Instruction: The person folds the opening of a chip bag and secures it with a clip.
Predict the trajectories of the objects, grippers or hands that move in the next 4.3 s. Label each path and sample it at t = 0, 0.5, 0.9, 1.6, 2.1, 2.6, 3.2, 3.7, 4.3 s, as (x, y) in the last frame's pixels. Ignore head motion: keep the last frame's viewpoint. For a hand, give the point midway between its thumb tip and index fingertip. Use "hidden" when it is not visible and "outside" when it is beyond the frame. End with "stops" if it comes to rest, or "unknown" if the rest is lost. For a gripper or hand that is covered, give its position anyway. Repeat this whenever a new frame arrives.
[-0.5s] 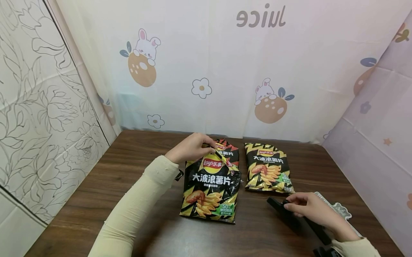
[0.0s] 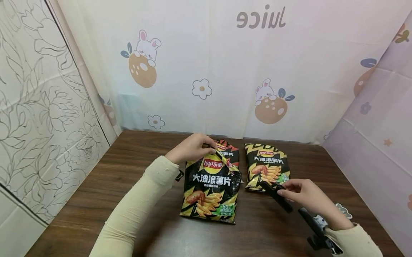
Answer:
black bag clip: (277, 196) (270, 179) (258, 165) (240, 157) (235, 159) (233, 159) stops
right hand: (285, 192) (279, 173) (268, 160) (250, 154) (246, 156) (244, 158) stops

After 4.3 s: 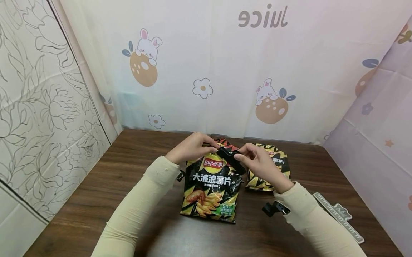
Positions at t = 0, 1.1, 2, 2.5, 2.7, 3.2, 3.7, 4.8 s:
left hand: (224, 151) (225, 151) (216, 146) (203, 141) (201, 143) (206, 163) (209, 173) (207, 175)

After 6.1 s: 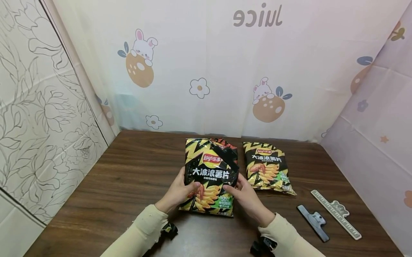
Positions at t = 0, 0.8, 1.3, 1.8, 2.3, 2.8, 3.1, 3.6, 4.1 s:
yellow and black chip bag: (210, 177) (202, 175) (195, 174) (187, 171) (181, 168) (175, 166) (172, 165) (169, 161) (166, 159)
black bag clip: (225, 155) (217, 153) (210, 152) (202, 149) (196, 148) (191, 146) (187, 145) (183, 141) (179, 139)
left hand: (202, 173) (195, 171) (186, 170) (176, 168) (169, 167) (164, 164) (162, 164) (157, 161) (154, 158)
right hand: (231, 178) (223, 175) (215, 172) (208, 168) (202, 165) (197, 164) (195, 165) (192, 164) (187, 161)

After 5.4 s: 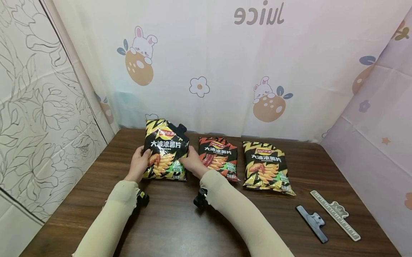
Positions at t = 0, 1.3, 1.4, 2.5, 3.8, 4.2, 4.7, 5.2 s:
black bag clip: (178, 131) (180, 137) (180, 137) (180, 141) stops
left hand: (153, 148) (151, 147) (151, 147) (152, 145) (186, 149) (200, 150) (205, 150) (207, 149)
right hand: (188, 152) (189, 152) (188, 153) (190, 153) (237, 147) (240, 148) stops

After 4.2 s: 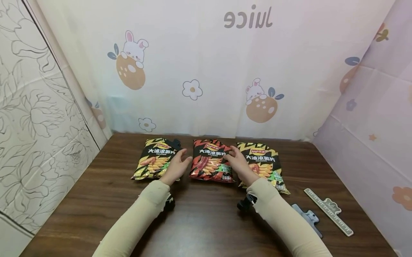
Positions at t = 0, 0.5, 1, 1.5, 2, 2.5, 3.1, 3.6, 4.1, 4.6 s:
red and black chip bag: (212, 160) (212, 160) (212, 160) (212, 161) (212, 162) (211, 163) (210, 165) (209, 168) (209, 170) (209, 174)
left hand: (195, 152) (199, 152) (202, 152) (202, 152) (201, 152) (200, 152) (199, 153) (200, 155) (201, 157) (203, 159)
right hand: (234, 150) (237, 151) (236, 150) (237, 150) (238, 151) (239, 150) (238, 153) (237, 155) (237, 158) (238, 162)

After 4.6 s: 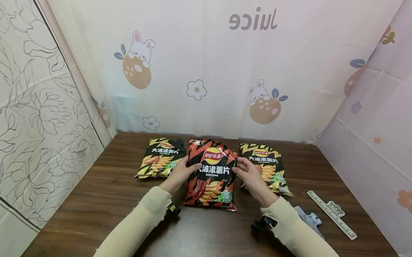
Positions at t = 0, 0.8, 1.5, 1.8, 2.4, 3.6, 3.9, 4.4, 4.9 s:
left hand: (206, 159) (207, 166) (205, 167) (205, 168) (198, 160) (217, 144) (222, 147) stops

